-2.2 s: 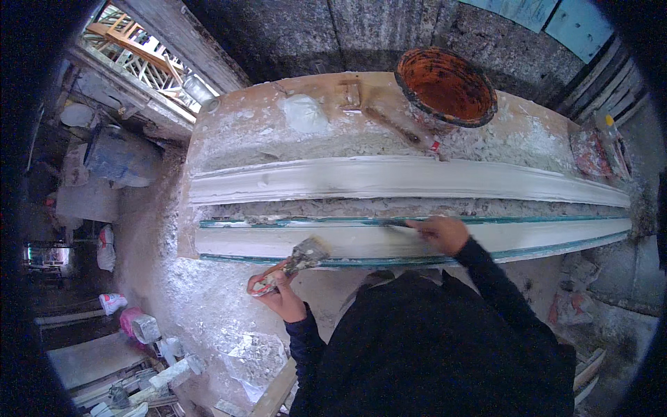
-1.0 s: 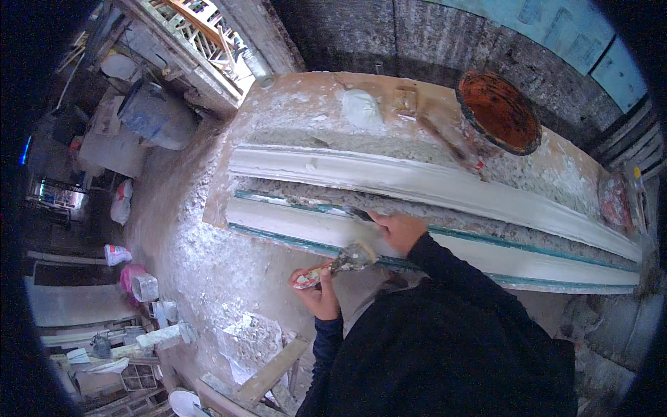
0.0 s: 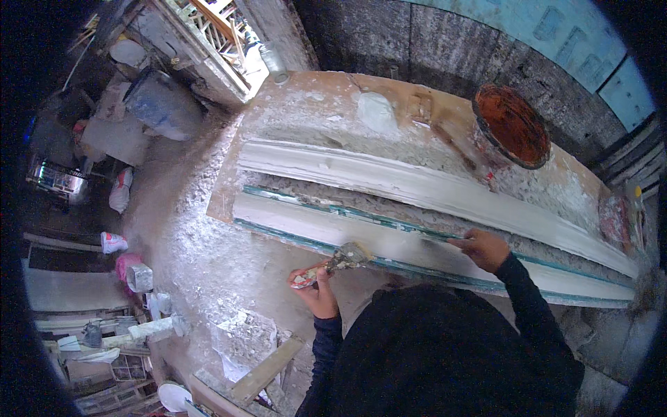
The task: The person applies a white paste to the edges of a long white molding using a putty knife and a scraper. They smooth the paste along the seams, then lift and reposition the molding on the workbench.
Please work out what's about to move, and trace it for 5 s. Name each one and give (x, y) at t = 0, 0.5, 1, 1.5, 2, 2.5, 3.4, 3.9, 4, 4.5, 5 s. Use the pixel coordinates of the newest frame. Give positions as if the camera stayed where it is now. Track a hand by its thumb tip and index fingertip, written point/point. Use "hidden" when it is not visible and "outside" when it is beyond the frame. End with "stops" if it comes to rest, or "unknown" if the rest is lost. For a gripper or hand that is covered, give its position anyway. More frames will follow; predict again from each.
narrow putty knife: (450, 239) (416, 239) (414, 233) (392, 229) (398, 231) (389, 229) (372, 223) (376, 226) (372, 224) (381, 225) (372, 224)
right hand: (466, 251)/(450, 241) (444, 250)/(419, 240) (432, 241)/(412, 234) (411, 237)/(392, 231) (415, 238)/(398, 231) (404, 236)/(386, 229) (391, 233)/(375, 227) (400, 232)/(382, 229) (395, 230)/(378, 226) stops

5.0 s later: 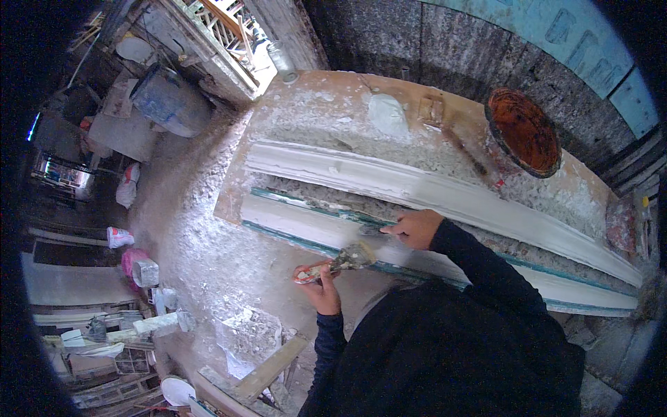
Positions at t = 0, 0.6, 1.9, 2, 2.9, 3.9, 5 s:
plaster-crusted paintbrush: (337, 264) (340, 262) (470, 261) (400, 243) (289, 264) (304, 220) (258, 214)
narrow putty knife: (380, 229) (384, 229) (525, 255) (533, 263) (544, 269) (506, 255) (327, 211)
left hand: (323, 267)/(307, 265) (329, 263)/(311, 261) (463, 258)/(451, 248) (386, 247)/(371, 240) (291, 264)/(280, 262) (296, 221)/(274, 219) (250, 214)/(237, 216)
right hand: (403, 237)/(384, 233) (406, 238)/(391, 233) (530, 277)/(529, 259) (534, 282)/(535, 264) (546, 288)/(548, 271) (511, 274)/(511, 256) (341, 224)/(333, 209)

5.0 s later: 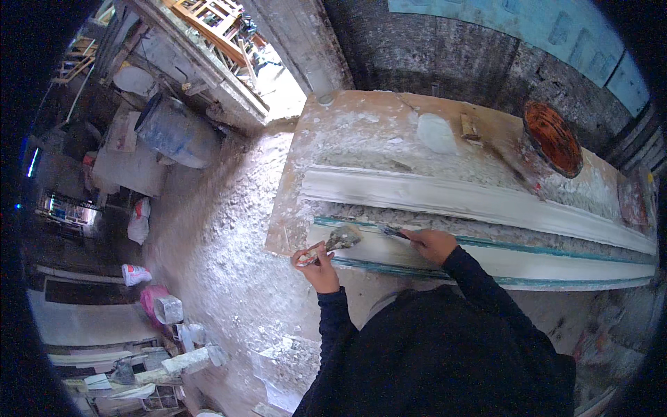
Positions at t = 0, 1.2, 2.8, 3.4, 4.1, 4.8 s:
plaster-crusted paintbrush: (329, 245) (270, 237) (254, 273) (269, 266) (269, 278) (275, 276)
narrow putty knife: (399, 234) (468, 241) (344, 225) (363, 224) (376, 229) (371, 231)
left hand: (322, 246)/(305, 250) (265, 237)/(251, 242) (240, 274)/(230, 280) (256, 267)/(247, 271) (255, 282)/(247, 288) (261, 279)/(252, 284)
right hand: (415, 245)/(405, 231) (479, 259)/(475, 240) (361, 233)/(355, 223) (375, 232)/(365, 224) (393, 235)/(380, 231) (387, 237)/(375, 232)

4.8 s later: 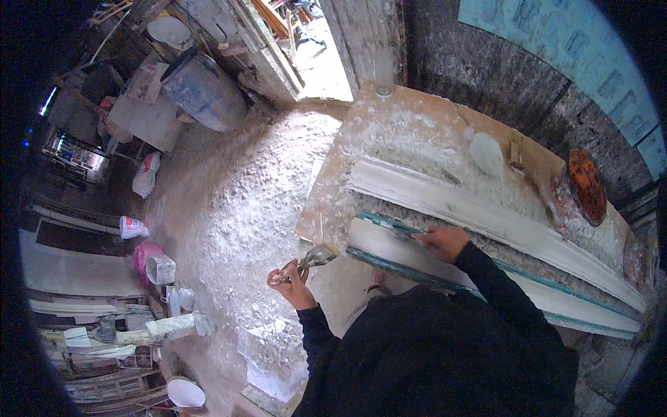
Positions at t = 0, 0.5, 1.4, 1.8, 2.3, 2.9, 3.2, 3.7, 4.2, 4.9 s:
plaster-crusted paintbrush: (304, 265) (305, 270) (315, 264) (314, 274) (317, 267) (318, 269) (318, 270) (318, 272) (403, 242) (395, 235)
narrow putty knife: (413, 236) (396, 234) (387, 228) (407, 234) (384, 230) (379, 224) (406, 231) (399, 229) (458, 228) (492, 250)
left hand: (289, 265)/(277, 269) (291, 269)/(277, 275) (300, 265)/(289, 268) (301, 274)/(290, 277) (304, 265)/(291, 268) (306, 268)/(293, 271) (305, 270)/(292, 273) (305, 272)/(292, 274) (388, 233)/(372, 229) (381, 223)/(363, 219)
right hand: (427, 245)/(416, 238) (411, 245)/(400, 235) (398, 237)/(389, 227) (422, 243)/(412, 233) (398, 240)/(388, 231) (391, 232)/(382, 221) (415, 241)/(405, 230) (409, 239)/(400, 229) (466, 243)/(463, 229) (491, 265)/(492, 248)

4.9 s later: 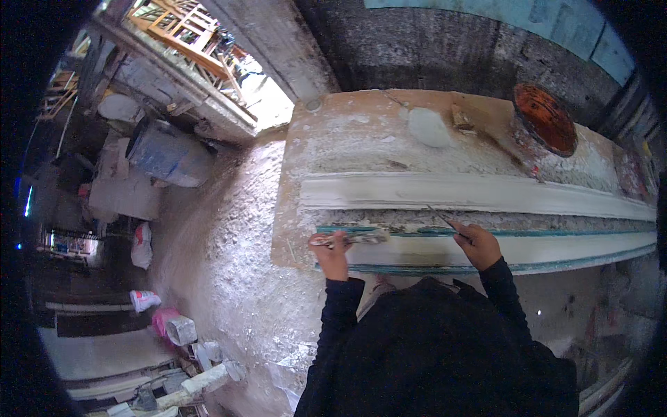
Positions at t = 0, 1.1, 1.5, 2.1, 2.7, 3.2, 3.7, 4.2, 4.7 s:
plaster-crusted paintbrush: (351, 240) (270, 238) (425, 173) (452, 194) (454, 200) stops
narrow putty knife: (450, 223) (536, 244) (493, 194) (490, 185) stops
long white molding in teal-edged mold: (500, 251) (500, 251) (500, 251) (500, 251) (500, 251) (500, 251) (534, 240) (527, 246) (522, 261)
left hand: (336, 232)/(322, 234) (292, 222)/(276, 225) (431, 184)/(433, 180) (454, 214)/(471, 204) (488, 284)/(488, 278) (535, 276)/(532, 272) (514, 257)/(503, 255) (520, 262)/(506, 257) (501, 271)/(499, 261)
right hand: (458, 237)/(453, 220) (534, 261)/(535, 245) (498, 207)/(497, 184) (519, 243)/(525, 230) (575, 269)/(578, 260) (602, 252)/(611, 239) (603, 228)/(603, 228) (605, 232)/(606, 231) (608, 241)/(610, 236)

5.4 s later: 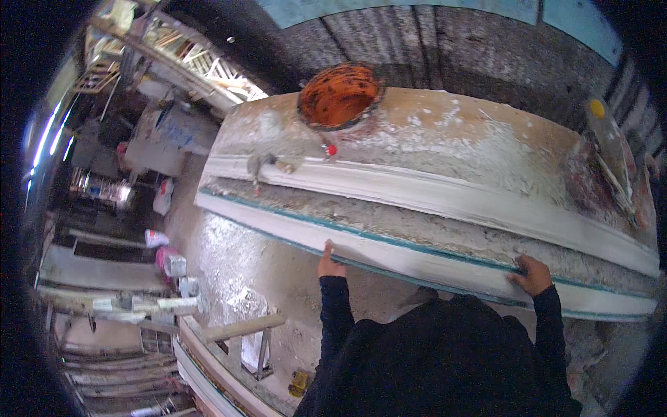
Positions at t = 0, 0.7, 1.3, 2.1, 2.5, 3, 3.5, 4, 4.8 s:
long white molding in teal-edged mold: (412, 263) (406, 255) (407, 252) (405, 262) (424, 266) (434, 267) (456, 268) (464, 270) (502, 278)
left hand: (323, 244)/(332, 241) (316, 244)/(330, 239) (316, 241)/(330, 234) (310, 251)/(328, 241) (295, 253)/(313, 239) (276, 243)/(283, 222) (303, 213)/(314, 192) (441, 205)/(451, 198) (498, 205)/(503, 205)
right hand: (509, 279)/(520, 264) (512, 285)/(521, 264) (505, 284)/(515, 260) (503, 290)/(517, 274) (496, 299)/(510, 271) (490, 300)/(505, 271) (502, 310)/(519, 281) (503, 315)/(522, 287) (515, 322)/(534, 290)

